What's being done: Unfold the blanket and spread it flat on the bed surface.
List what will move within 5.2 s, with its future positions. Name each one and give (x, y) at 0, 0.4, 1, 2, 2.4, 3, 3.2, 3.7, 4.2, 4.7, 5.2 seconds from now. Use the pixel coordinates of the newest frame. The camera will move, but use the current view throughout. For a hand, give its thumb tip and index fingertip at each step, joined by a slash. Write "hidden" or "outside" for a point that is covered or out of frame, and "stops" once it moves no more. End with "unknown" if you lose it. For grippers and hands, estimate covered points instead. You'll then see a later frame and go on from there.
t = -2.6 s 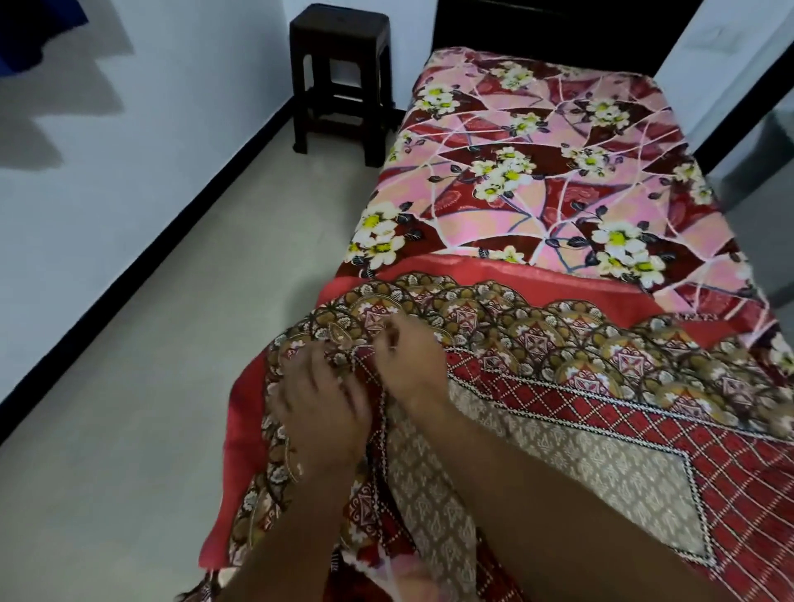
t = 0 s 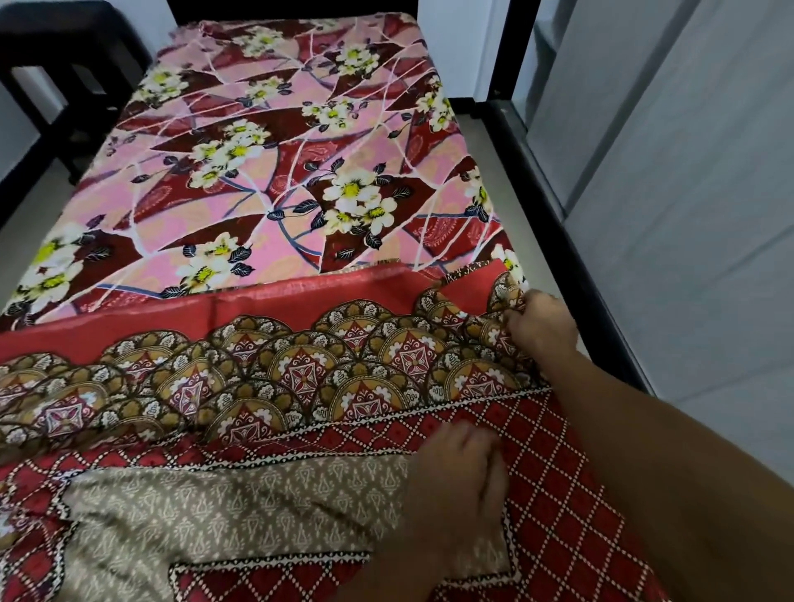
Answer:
red patterned blanket: hidden (293, 441) (283, 461) (204, 523) (208, 569) outside outside (21, 583) (30, 526) (71, 427) (14, 430)

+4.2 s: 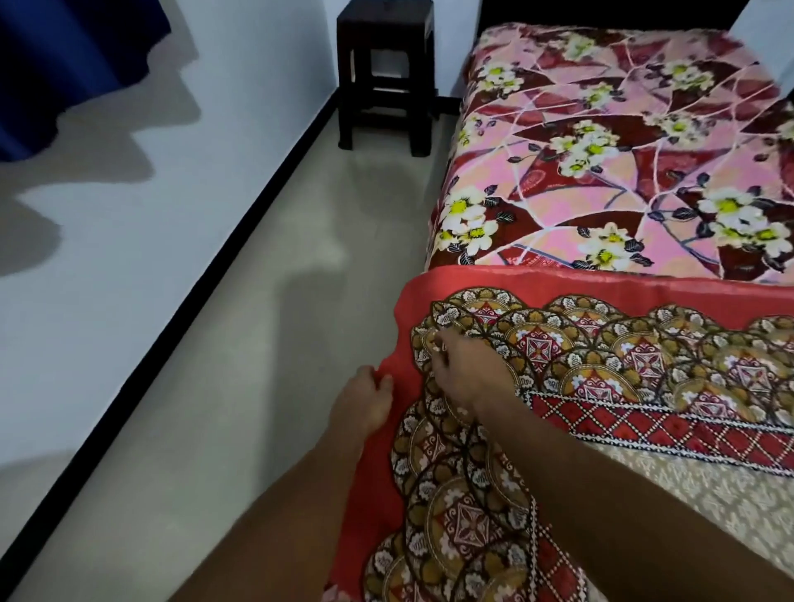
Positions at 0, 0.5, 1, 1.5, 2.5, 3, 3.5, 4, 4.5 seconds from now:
red patterned blanket: (608, 428) (583, 359) (583, 350) (638, 397) (697, 430) (666, 426) (643, 429) (652, 439) (634, 455)
left hand: (388, 373)/(373, 372) (430, 278)/(412, 259) (426, 249)/(409, 252) (479, 248)/(480, 243) (617, 285)/(608, 274) (574, 291)/(589, 271) (607, 373)/(637, 351) (586, 405)/(610, 378) (478, 455)/(469, 432)
right hand: (435, 350)/(436, 343) (436, 273)/(454, 249) (435, 243)/(446, 241) (504, 273)/(506, 264) (641, 335)/(651, 345) (551, 334)/(569, 313) (495, 352)/(539, 347) (522, 501)/(540, 501) (455, 587)/(464, 565)

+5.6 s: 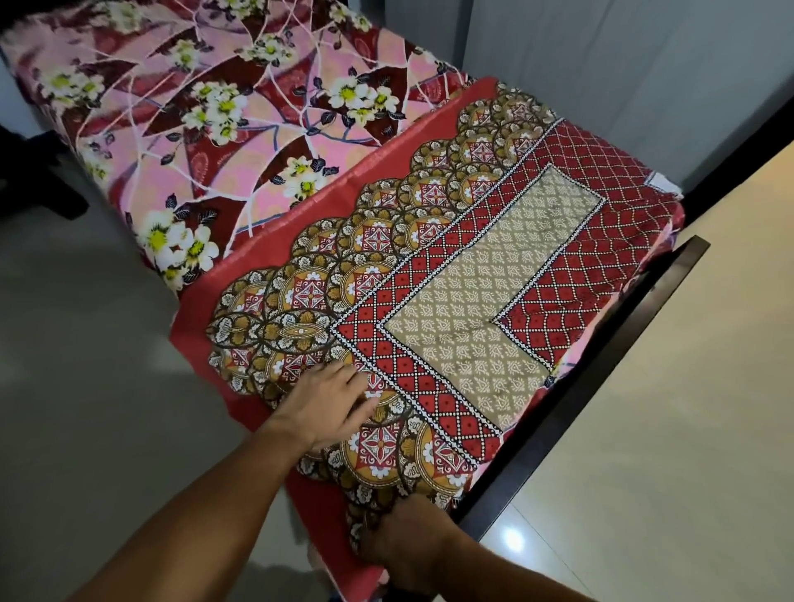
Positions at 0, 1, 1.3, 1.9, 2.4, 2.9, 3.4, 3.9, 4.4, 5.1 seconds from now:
red patterned blanket: (422, 304) (422, 283) (449, 279) (491, 256) (501, 226) (492, 228) (534, 205) (581, 158) (562, 149) (573, 108)
left hand: (378, 394)/(364, 386) (492, 332)/(488, 292) (537, 356)/(521, 325) (644, 256)/(627, 235) (675, 224)/(651, 228) (689, 224)/(672, 224) (666, 170)/(649, 173) (704, 149)/(691, 149) (675, 154)/(656, 152) (676, 81)/(661, 82)
right hand: (397, 557)/(397, 542) (498, 310)/(495, 289) (570, 344)/(556, 307) (676, 197)/(680, 207) (677, 179)/(674, 192) (677, 193)/(682, 208) (676, 165)/(684, 175) (702, 151)/(708, 160) (704, 163)/(697, 169) (714, 111)/(696, 121)

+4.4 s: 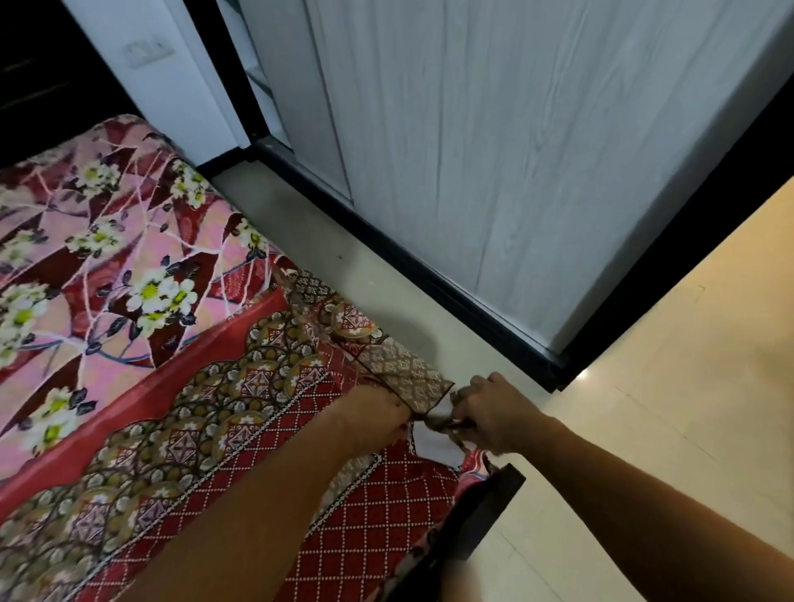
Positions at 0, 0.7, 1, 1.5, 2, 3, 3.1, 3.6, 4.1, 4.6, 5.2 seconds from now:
red patterned blanket: (236, 453) (193, 445) (236, 480) outside hidden outside outside outside outside outside hidden
left hand: (406, 426)/(401, 408) (353, 375)/(355, 361) (286, 355)/(277, 339) outside unknown
right hand: (452, 428)/(460, 422) (415, 400)/(423, 389) (321, 397)/(338, 381) (118, 308)/(140, 292) unknown

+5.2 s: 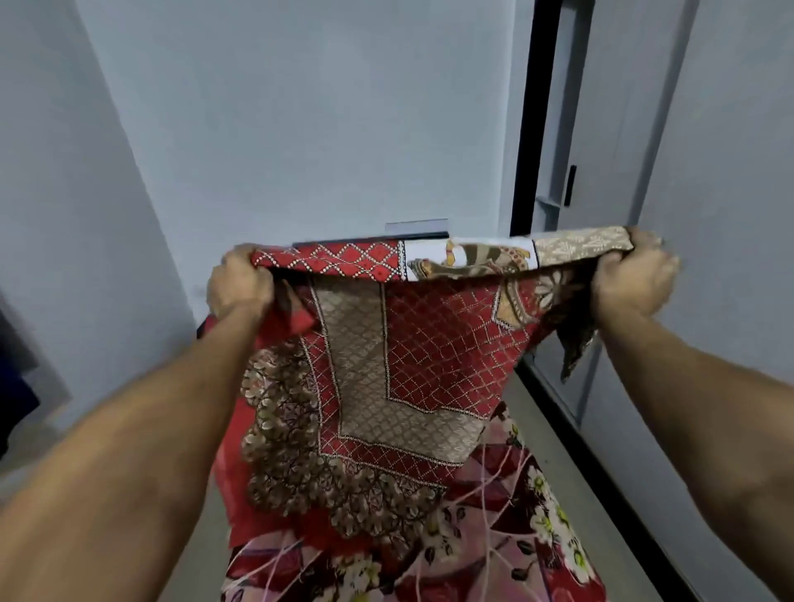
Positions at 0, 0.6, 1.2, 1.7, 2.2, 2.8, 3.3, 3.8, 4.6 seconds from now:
red patterned blanket: (397, 372) (392, 536) (398, 526) (392, 521) (381, 375) (384, 316) (382, 347) (381, 373) (384, 348)
left hand: (254, 275)/(256, 257) (304, 507)/(328, 492) (298, 505)/(288, 510) (307, 535)/(308, 514) (303, 269)/(312, 247) (270, 241)/(272, 232) unknown
right hand: (622, 260)/(628, 237) (508, 545)/(493, 537) (536, 513)/(538, 519) (494, 575)/(498, 585) (506, 262)/(508, 270) (522, 222)/(528, 218) unknown

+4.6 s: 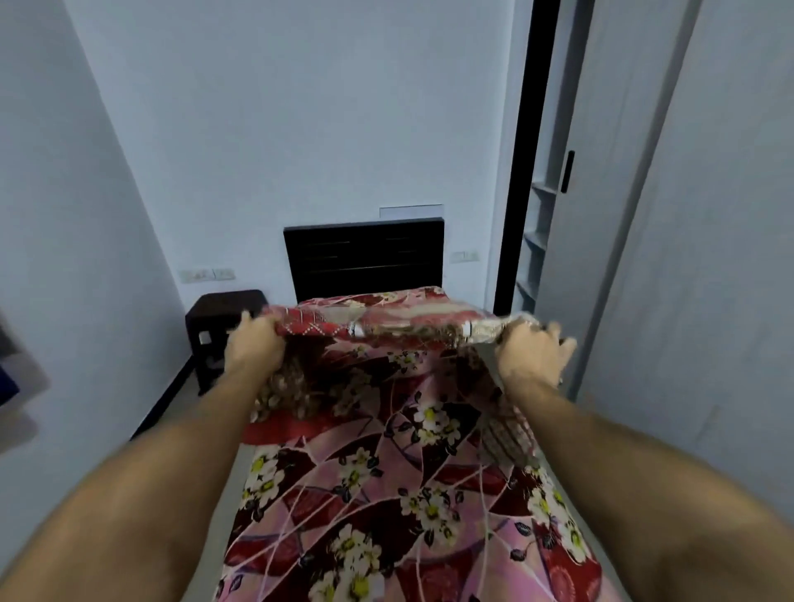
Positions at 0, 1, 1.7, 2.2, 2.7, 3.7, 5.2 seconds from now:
red patterned blanket: (391, 329) (390, 519) (417, 571) (411, 565) (414, 555) (446, 571) (461, 571)
left hand: (271, 338)/(286, 318) outside outside outside outside outside outside
right hand: (507, 346)/(515, 344) outside outside outside outside outside outside

